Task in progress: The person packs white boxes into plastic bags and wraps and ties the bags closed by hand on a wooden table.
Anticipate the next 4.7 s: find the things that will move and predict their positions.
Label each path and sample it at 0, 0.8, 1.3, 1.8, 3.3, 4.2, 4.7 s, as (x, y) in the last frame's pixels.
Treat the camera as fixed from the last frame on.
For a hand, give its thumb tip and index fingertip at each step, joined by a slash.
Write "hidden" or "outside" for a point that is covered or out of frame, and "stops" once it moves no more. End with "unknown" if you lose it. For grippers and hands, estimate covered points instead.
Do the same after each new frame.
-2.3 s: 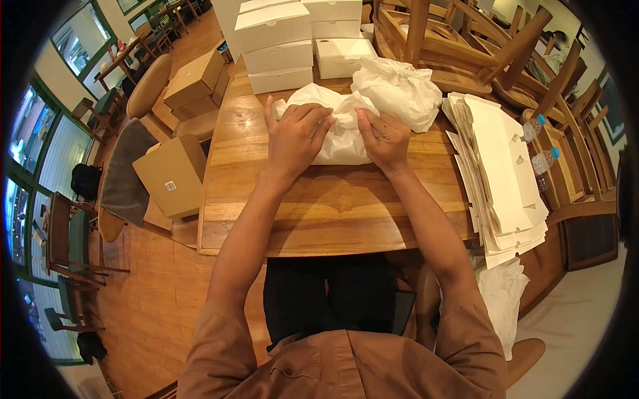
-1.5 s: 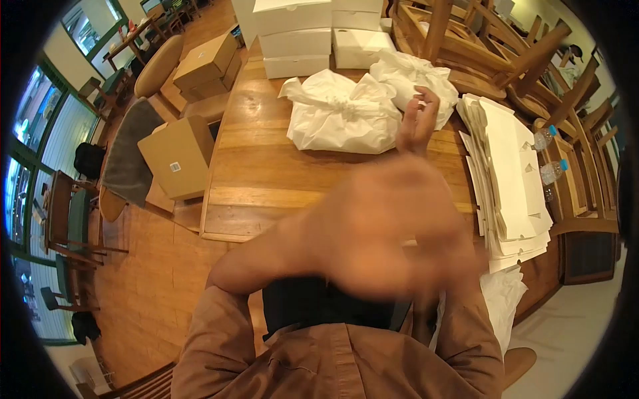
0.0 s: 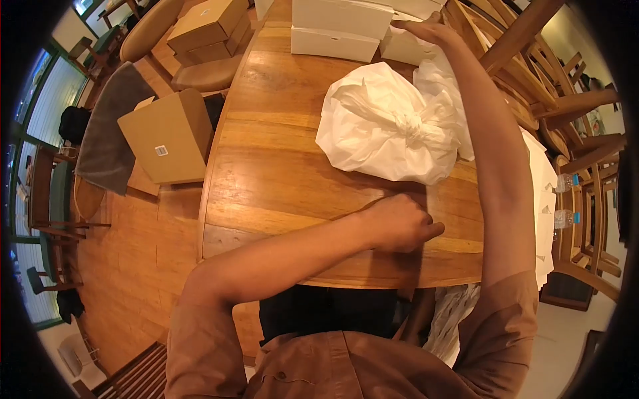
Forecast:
knotted white plastic bag with box: (387, 128) (387, 128) (387, 128) (387, 128) (496, 116) (477, 111) (474, 143)
white cardboard box with thumb hole: (409, 42) (446, 24) (505, 227) (415, 247) stops
left hand: (418, 236)/(425, 227) (420, 236)/(421, 227) (437, 204)/(440, 195) (365, 114)/(337, 66) (350, 109)/(330, 66) (394, 222)/(403, 187) (394, 218)/(399, 187)
right hand: (387, 23)/(418, 8) (439, 17)/(442, 17) (491, 257)/(546, 184) (386, 290)/(452, 218) (523, 181)/(547, 103) (492, 153)/(511, 102) (481, 163)/(509, 123)

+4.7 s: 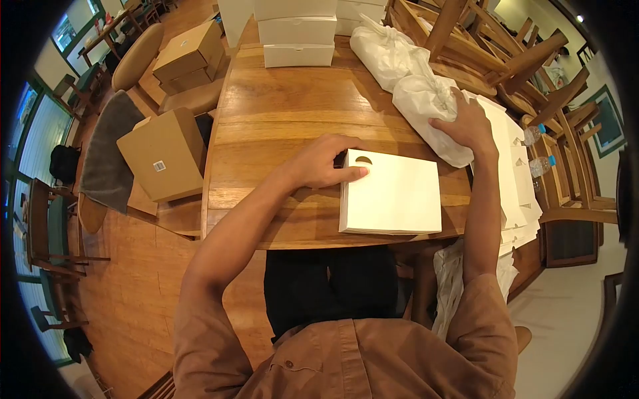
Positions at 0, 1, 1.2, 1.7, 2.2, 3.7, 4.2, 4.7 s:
knotted white plastic bag with box: (385, 54) (368, 45) (371, 46) (387, 49) stops
white cardboard box with thumb hole: (391, 194) (385, 194) (386, 194) (379, 187) (362, 153) (353, 148) stops
loose white plastic carrier bag: (497, 297) (497, 297) (497, 297) (497, 297) (497, 297) (497, 297) (501, 296) (518, 302)
left hand: (364, 171)/(365, 150) (364, 168)/(364, 151) (363, 168)/(362, 152) (355, 153)/(350, 146) (328, 117)/(334, 113) (319, 114)/(324, 102) stops
right hand: (435, 123)/(454, 86) (381, 69)/(380, 41) (388, 68)/(385, 41) (417, 198)/(424, 140) (392, 186)/(404, 154) (468, 287)/(485, 283) (478, 293)/(481, 289) (529, 302)/(531, 301)

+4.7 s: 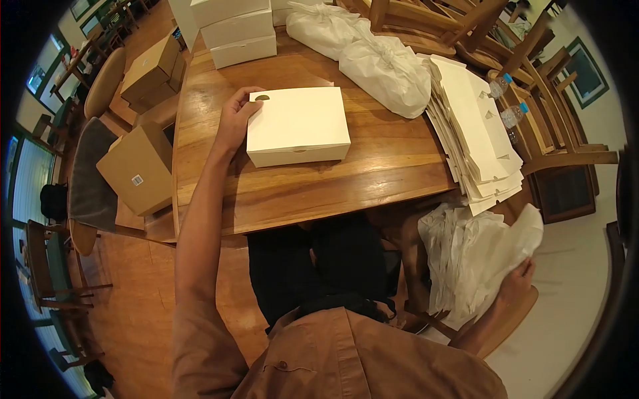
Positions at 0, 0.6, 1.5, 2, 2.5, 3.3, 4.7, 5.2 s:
white cardboard box with thumb hole: (298, 124) (296, 125) (294, 124) (291, 125) (294, 124) (305, 139) stops
loose white plastic carrier bag: (507, 254) (527, 105) (387, 118) (387, 108) (416, 73) (310, 64) (301, 77) (304, 60)
left hand: (259, 99)/(265, 89) (259, 99)/(264, 90) (256, 100)/(264, 92) (256, 100)/(264, 92) (256, 101)/(265, 92) (258, 94)/(259, 85) (319, 68)/(317, 56) (323, 55)/(323, 44)
right hand: (526, 256)/(528, 255) (530, 143)/(529, 133) (437, 161)/(451, 153) (430, 139)/(417, 135) (456, 108)/(465, 97) (351, 75)/(365, 51) (349, 84)/(353, 60) (355, 81)/(360, 57)

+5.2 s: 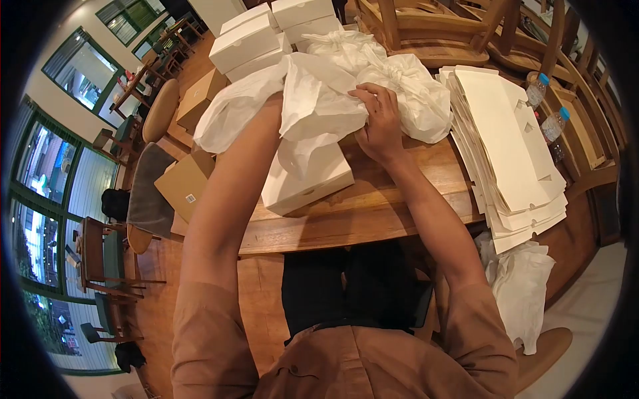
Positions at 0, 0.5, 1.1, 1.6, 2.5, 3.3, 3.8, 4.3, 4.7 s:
loose white plastic carrier bag: (305, 100) (302, 95) (305, 96) (325, 95) (316, 105) (315, 109) (307, 113) (309, 115) (300, 119)
left hand: (329, 89)/(330, 77) (332, 112)/(325, 69) (322, 112)/(326, 99) (335, 128)/(342, 95) unknown
right hand: (356, 113)/(352, 89) (349, 127)/(376, 82) (353, 119)/(367, 103) (367, 111)/(388, 96) (355, 125)/(374, 103) (364, 115)/(377, 101) (373, 112)/(379, 113) (358, 109)/(374, 103) (353, 119)/(364, 112)

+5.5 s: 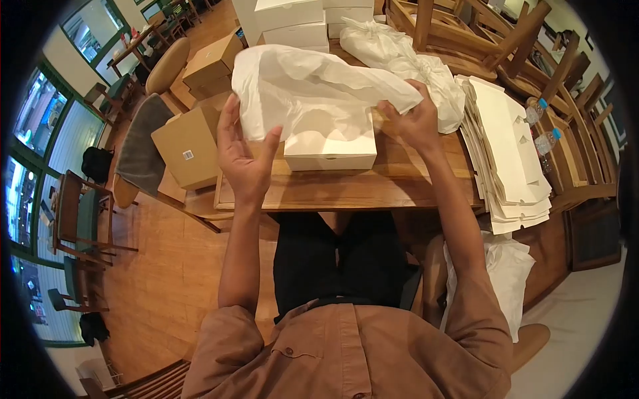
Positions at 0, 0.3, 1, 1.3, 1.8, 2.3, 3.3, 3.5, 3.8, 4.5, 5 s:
white cardboard box with thumb hole: (330, 140) (330, 140) (328, 140) (342, 174) (331, 156) (324, 131) (331, 140) (336, 148) (337, 137) (326, 104) (325, 111)
loose white plastic carrier bag: (315, 82) (296, 86) (281, 88) (282, 100) (277, 89) (266, 96) (296, 115) (293, 120) (282, 115) (317, 125) (324, 121)
left hand: (273, 121)/(235, 96) (279, 126)/(240, 90) (271, 137)/(233, 104) (268, 139)/(233, 107) (257, 153)/(238, 113) (278, 162)/(266, 135) (226, 86)/(247, 85) (239, 87)/(263, 90) (237, 97)/(262, 95) (350, 227)/(339, 198) (352, 180)/(360, 158)
right hand: (385, 99)/(401, 86) (347, 180)/(364, 154) (340, 178)/(329, 109) (368, 205)/(346, 135) (351, 178)/(357, 118) (325, 149)/(354, 99) (329, 165)/(345, 116) (334, 171)/(352, 118) (331, 153)/(361, 117) (333, 124)/(365, 104) (318, 125)/(358, 117)

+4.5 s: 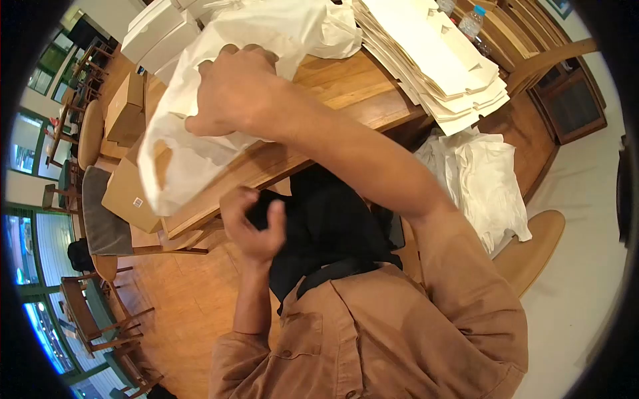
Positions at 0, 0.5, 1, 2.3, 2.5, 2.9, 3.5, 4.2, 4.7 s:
white cardboard box with thumb hole: (190, 100) (200, 104) (200, 97) (201, 109) (199, 103) (202, 95) (220, 138) (156, 138) (229, 148)
loose white plastic carrier bag: (185, 125) (194, 116) (188, 115) (180, 105) (192, 89) (184, 82) (199, 71) (146, 118) (191, 96)
left hand: (260, 202)/(237, 179) (249, 153)/(241, 129) (261, 148)/(253, 126) (218, 139)/(221, 135) (225, 139)/(229, 138) (226, 142)/(230, 135) (173, 138)/(170, 141) (139, 159)/(136, 146) (249, 106)/(245, 94)
right hand: (195, 116)/(225, 76) (193, 121)/(235, 90) (194, 113)/(235, 80) (234, 128)/(205, 87) (266, 109)/(201, 71) (256, 97)/(213, 77) (202, 113)/(200, 94) (205, 116)/(159, 106) (239, 109)/(226, 108)

